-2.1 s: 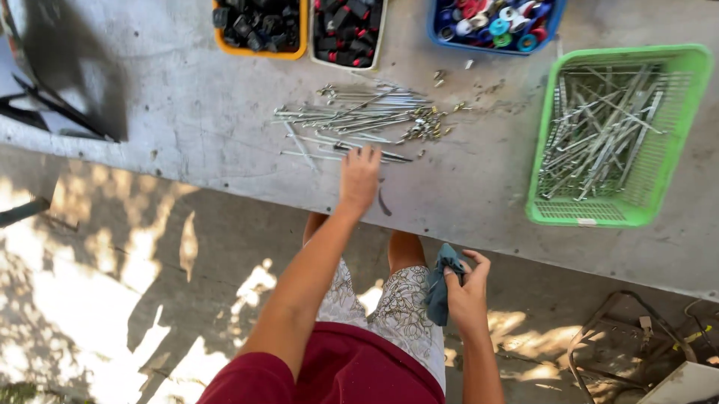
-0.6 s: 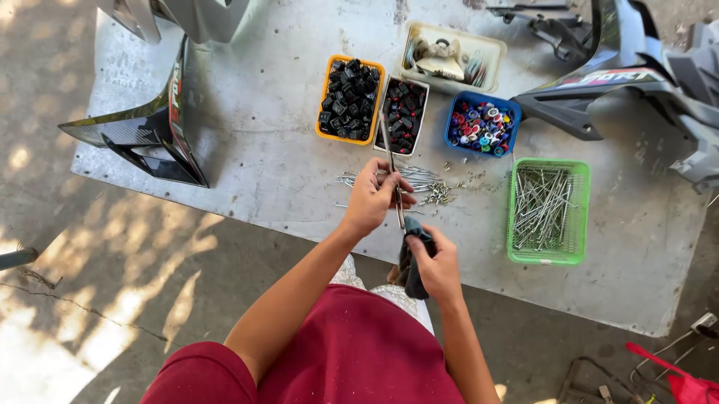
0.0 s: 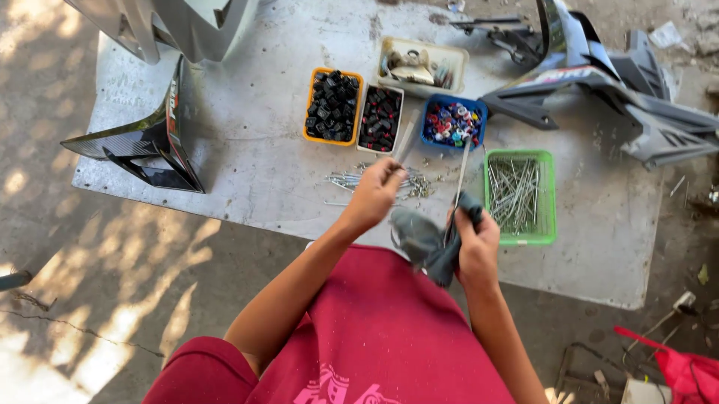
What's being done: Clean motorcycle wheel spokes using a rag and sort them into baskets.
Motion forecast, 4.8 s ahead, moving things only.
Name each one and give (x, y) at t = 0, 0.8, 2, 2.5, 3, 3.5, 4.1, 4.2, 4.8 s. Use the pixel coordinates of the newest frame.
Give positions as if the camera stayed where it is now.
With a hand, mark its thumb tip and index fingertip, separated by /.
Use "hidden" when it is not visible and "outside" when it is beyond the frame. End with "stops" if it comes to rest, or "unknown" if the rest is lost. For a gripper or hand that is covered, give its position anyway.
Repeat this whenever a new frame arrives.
dark teal rag: (433, 241) (502, 233) (443, 259) (494, 201) (450, 276) (469, 249) (510, 263) (518, 264) (546, 268)
small bunch of metal spokes: (403, 148) (502, 203) (481, 251) (444, 262) (472, 222) (468, 220) (536, 244) (548, 244) (574, 218)
left hand: (403, 174)/(407, 175) (482, 239)/(487, 237) (440, 231)/(445, 229) (423, 262)/(424, 269) (443, 230)/(445, 235) (441, 230)/(440, 244) (497, 260)/(487, 262) (509, 258)/(498, 264) (552, 241)/(542, 254)
right hand: (457, 209)/(453, 215) (530, 212)/(529, 218) (460, 210)/(442, 215) (569, 182)/(577, 176) (442, 240)/(432, 228) (519, 211)/(503, 216) (568, 218)/(549, 220) (575, 220)/(558, 222) (546, 221)/(545, 229)

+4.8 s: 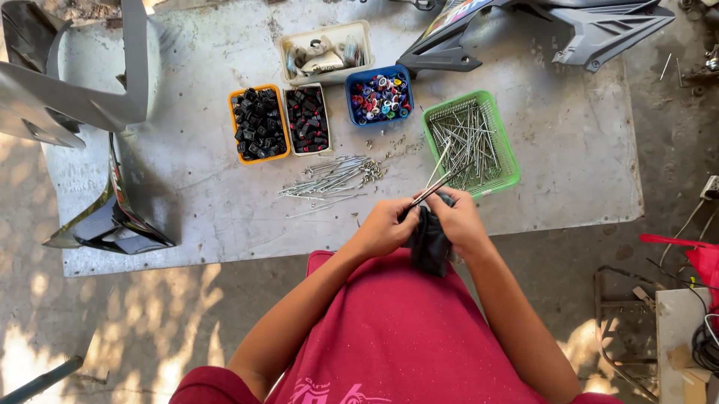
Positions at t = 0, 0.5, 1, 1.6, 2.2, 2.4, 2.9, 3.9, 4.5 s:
dark teal rag: (430, 238) (483, 199) (368, 212) (329, 191) (341, 156) (320, 214) (287, 242) (449, 203) (370, 209)
small bunch of metal spokes: (434, 183) (352, 181) (344, 169) (297, 205) (275, 198) (276, 183) (268, 165) (315, 168) (346, 152)
left hand: (418, 212)/(415, 228) (349, 214)/(362, 208) (340, 210)/(349, 190) (289, 235)/(294, 231) (274, 233)/(281, 228) (274, 210)/(281, 208) (276, 185)/(281, 181) (316, 200)/(329, 188) (326, 190)/(335, 166)
right hand: (420, 190)/(418, 199) (468, 161)/(488, 162) (384, 198)/(398, 171) (355, 150)/(346, 151) (393, 129)/(382, 122) (321, 185)/(320, 181) (290, 212)/(290, 234) (490, 166)/(482, 167) (379, 188)/(388, 188)

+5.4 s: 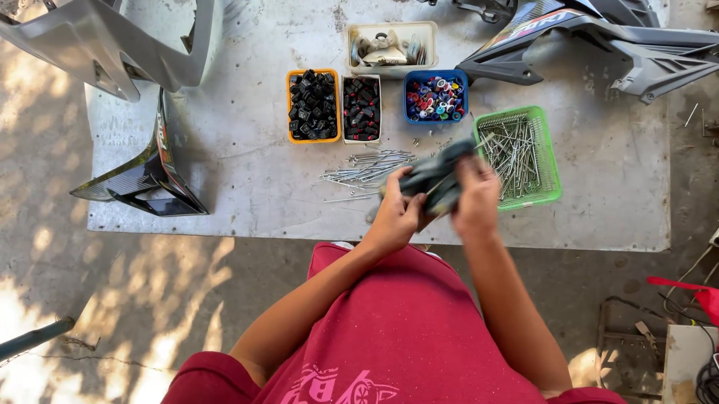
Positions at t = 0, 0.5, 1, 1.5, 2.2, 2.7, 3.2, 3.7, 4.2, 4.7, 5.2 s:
dark teal rag: (436, 180) (431, 193) (437, 201) (428, 226) (498, 198) (398, 234) (380, 217) (383, 228) (408, 218) (413, 213) (392, 200)
small bunch of metal spokes: (444, 168) (418, 126) (414, 151) (415, 173) hidden hidden hidden hidden hidden hidden hidden
silver metal spoke: hidden hidden hidden hidden (342, 191) (348, 194) (369, 172) (386, 193) (438, 178) (418, 190) (415, 176)
left hand: (421, 198)/(413, 169) (423, 172)/(431, 168) (431, 170)/(431, 174) (432, 190)/(429, 197) (352, 195)/(352, 182) (351, 196)/(354, 188) (369, 161)/(372, 159) (382, 180)/(385, 189) (397, 216)/(399, 211) (383, 220)/(388, 220) (382, 213)/(386, 218)
right hand: (465, 157)/(462, 151) (437, 178)/(429, 175) (434, 197)/(443, 217) (441, 206)/(442, 210) (523, 189)/(528, 194) (416, 227)/(419, 229) (380, 206)/(373, 208) (387, 213)/(384, 214) (423, 194)/(419, 186) (431, 185)/(430, 169) (420, 199)/(410, 172)

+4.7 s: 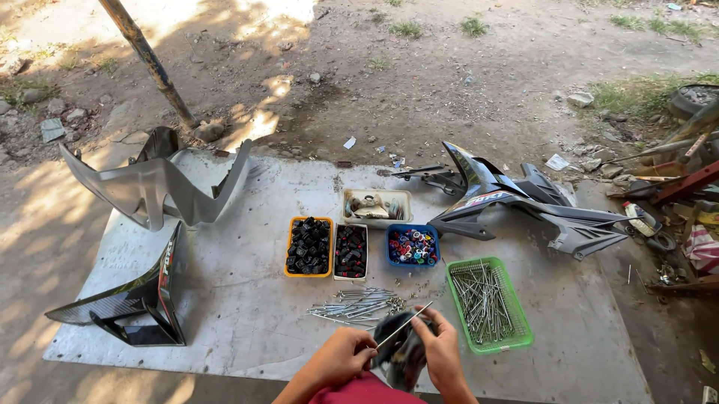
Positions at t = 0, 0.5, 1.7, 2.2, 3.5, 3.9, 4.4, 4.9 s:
dark teal rag: (399, 350) (380, 335) (388, 312) (408, 308) (469, 327) (414, 326) (378, 326) (403, 299)
silver metal spoke: (403, 325) (401, 311) (421, 299) (421, 319) hidden hidden hidden hidden
silver metal spoke: hidden hidden hidden hidden (350, 318) (346, 304) (405, 309) (401, 316)
left hand: (372, 355)/(376, 356) (372, 346)/(376, 351) (392, 338)/(398, 344) (385, 294)/(369, 280) (328, 338)/(331, 321) (337, 313)/(335, 311) (385, 329)/(382, 331) (388, 323)/(385, 327)
right hand: (414, 322)/(412, 308) (405, 334)/(395, 309) (399, 324)/(389, 314) (433, 290)/(433, 278) (487, 310)/(499, 318) (416, 336)/(416, 314) (398, 322)/(397, 314) (429, 299)/(427, 291)

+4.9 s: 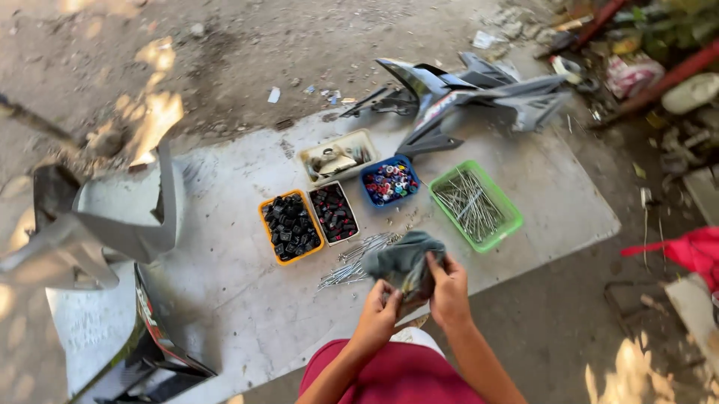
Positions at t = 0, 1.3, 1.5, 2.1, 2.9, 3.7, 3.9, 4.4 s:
dark teal rag: (404, 267) (483, 215) (499, 219) (482, 257) (426, 296) (414, 285) (445, 257) (421, 235)
silver metal spoke: (407, 281) (463, 217) (482, 183) (463, 222) (402, 257) (414, 271) hidden hidden
left hand: (399, 294)/(397, 299) (467, 228)/(475, 224) (470, 216)/(468, 212) (456, 193)/(465, 202) (384, 224)/(393, 240) (364, 249)/(369, 252) (356, 284)/(354, 290) (326, 277)/(327, 274)
right hand: (430, 257)/(424, 249) (483, 220)/(475, 210) (496, 215)/(492, 215) (486, 249)/(480, 249) (415, 278)/(415, 277) (419, 258)/(417, 265) (450, 238)/(446, 241) (426, 223)/(434, 217)

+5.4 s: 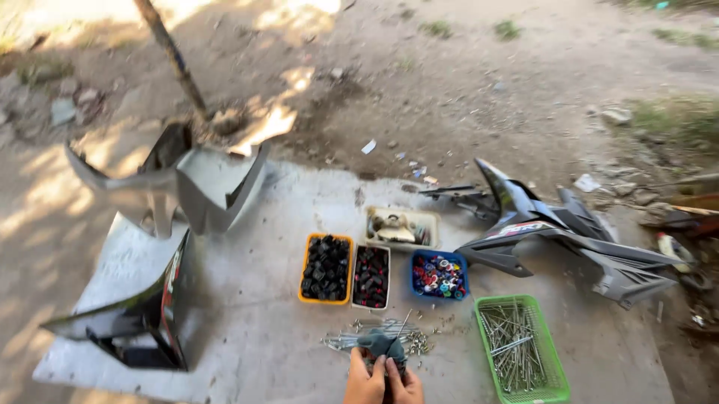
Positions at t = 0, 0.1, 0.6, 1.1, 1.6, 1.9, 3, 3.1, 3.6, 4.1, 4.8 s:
dark teal rag: (382, 350) (380, 351) (419, 342) (409, 378) outside (451, 393) (445, 353) (459, 348) (416, 315) (351, 328) (371, 355)
silver metal spoke: (395, 337) (400, 336) (405, 344) (411, 355) (419, 369) (422, 341) (463, 306) hidden hidden hidden hidden
silver metal spoke: hidden hidden hidden hidden hidden hidden (311, 308) (311, 308) (309, 304) (342, 298) hidden
left hand: (381, 363)/(375, 351) (383, 362)/(374, 352) (404, 362)/(400, 341) (423, 344)/(429, 349) (408, 321)/(415, 332) (401, 305)/(408, 317) (383, 343)/(378, 341) (331, 328)/(333, 320) (302, 305)/(302, 308) (340, 310)/(348, 312) (379, 354)/(369, 351)
right hand: (391, 365)/(386, 364) (397, 358)/(391, 365) (442, 342)/(429, 333) (420, 367)/(408, 367) outside (463, 381)/(462, 376) (455, 320)/(457, 326) (462, 315)/(471, 319) (426, 315)/(432, 307) (355, 334)/(354, 323) (397, 346)/(388, 351)

